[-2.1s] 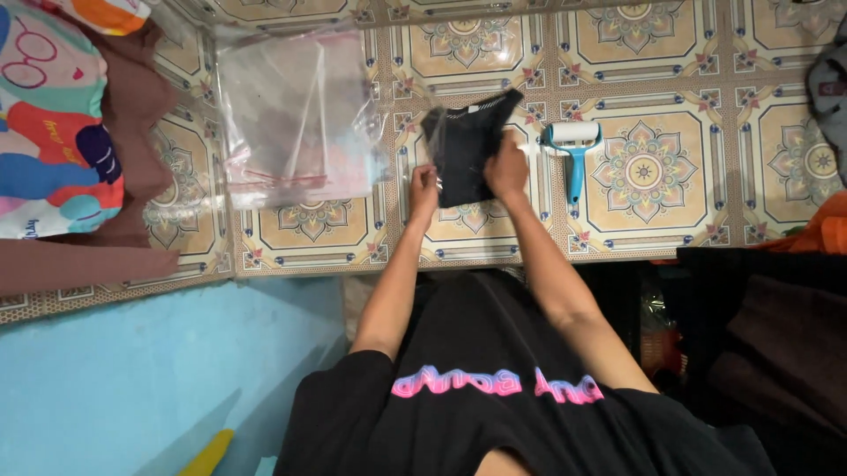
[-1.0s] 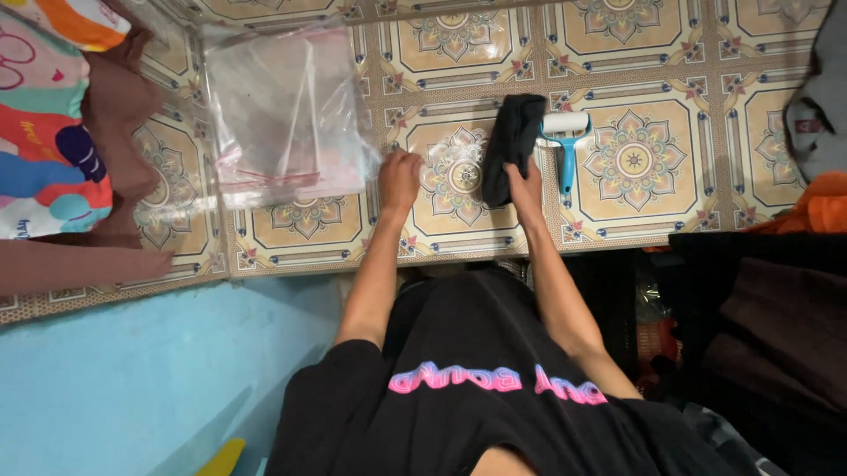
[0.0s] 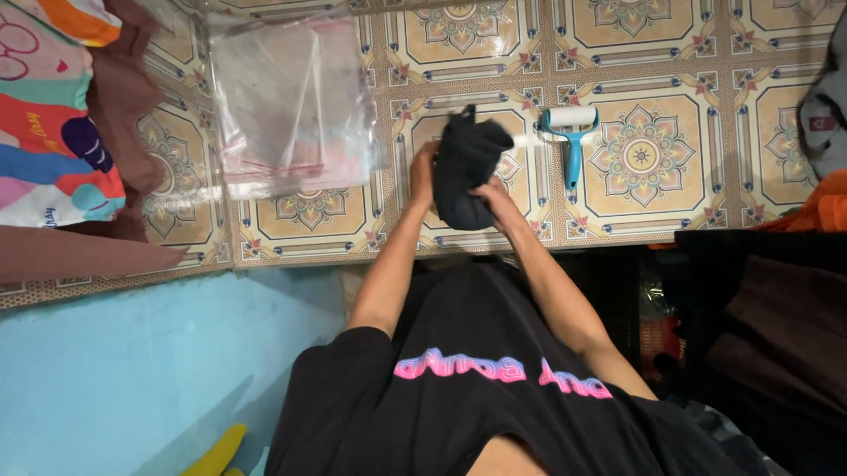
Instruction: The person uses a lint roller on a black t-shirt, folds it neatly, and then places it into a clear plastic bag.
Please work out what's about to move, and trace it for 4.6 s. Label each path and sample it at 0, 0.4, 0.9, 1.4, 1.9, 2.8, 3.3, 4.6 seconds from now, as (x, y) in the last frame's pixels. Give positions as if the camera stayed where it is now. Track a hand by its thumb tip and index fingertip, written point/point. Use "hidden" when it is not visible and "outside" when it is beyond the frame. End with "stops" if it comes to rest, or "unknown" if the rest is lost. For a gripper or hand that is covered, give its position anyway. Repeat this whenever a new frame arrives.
folded black t-shirt: (467, 169) (460, 171) (495, 170) (463, 160) (475, 158) (463, 146) (460, 141) (447, 153)
clear plastic bag: (470, 169) (471, 166) (460, 165) (466, 160) (467, 156) (463, 141) (458, 138) (450, 149)
left hand: (430, 142)/(446, 142) (436, 165)/(438, 151) (405, 135)/(406, 129) (426, 138)/(429, 134) (438, 143)/(440, 134) (454, 148)/(460, 136) (462, 156)/(465, 148) (436, 160)/(459, 156)
right hand: (474, 190)/(476, 178) (470, 184)/(467, 177) (506, 186)/(502, 177) (482, 187)/(474, 176) (490, 171)/(476, 155) (477, 172)/(471, 141) (465, 169)/(466, 138) (463, 165)/(452, 133)

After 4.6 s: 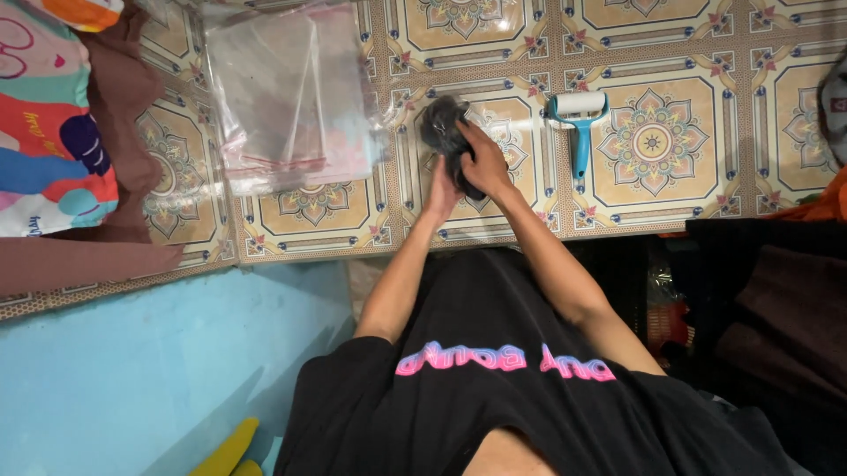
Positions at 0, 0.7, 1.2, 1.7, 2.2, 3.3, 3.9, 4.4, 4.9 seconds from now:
folded black t-shirt: (450, 143) (461, 145) (457, 126) (455, 121) (458, 119) (453, 101) (432, 135) (422, 149) (424, 145)
clear plastic bag: (453, 139) (451, 129) (443, 116) (452, 115) (449, 107) (449, 103) (434, 139) (425, 152) (426, 151)
left hand: (439, 151)/(462, 146) (454, 136)/(460, 131) (469, 172)/(476, 165) (488, 152)/(503, 134) (474, 131)/(483, 115) (423, 153)/(423, 140) (402, 154)/(414, 145) (413, 163)/(421, 163) (437, 177)/(435, 187)
right hand: (466, 155)/(454, 122) (465, 185)/(468, 145) (471, 159)/(477, 127) (488, 158)/(486, 138) (478, 172)/(474, 152) (460, 136)/(462, 117) (416, 171)/(425, 149) (436, 181)/(423, 155) (431, 147)/(441, 129)

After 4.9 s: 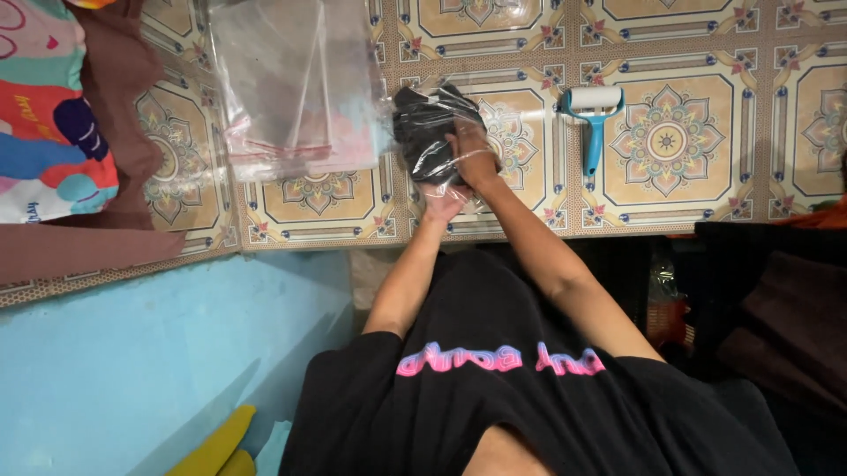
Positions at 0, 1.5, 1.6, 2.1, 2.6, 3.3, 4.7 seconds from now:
folded black t-shirt: (437, 132) (455, 134) (461, 140) (471, 125) stops
clear plastic bag: (439, 139) (458, 143) (463, 148) (475, 141) (476, 145) (473, 147) (475, 133)
left hand: (449, 168)/(447, 178) (444, 134)/(403, 126) (443, 142)/(402, 122) (471, 142)/(463, 110) (459, 115)/(445, 86) (443, 190)/(415, 160) (450, 169)/(438, 151)
right hand: (444, 135)/(455, 116) (454, 164)/(466, 132) (457, 201)/(469, 160) (480, 140)/(492, 106) (479, 120)/(493, 87) (510, 185)/(527, 164) (506, 154)/(529, 127)

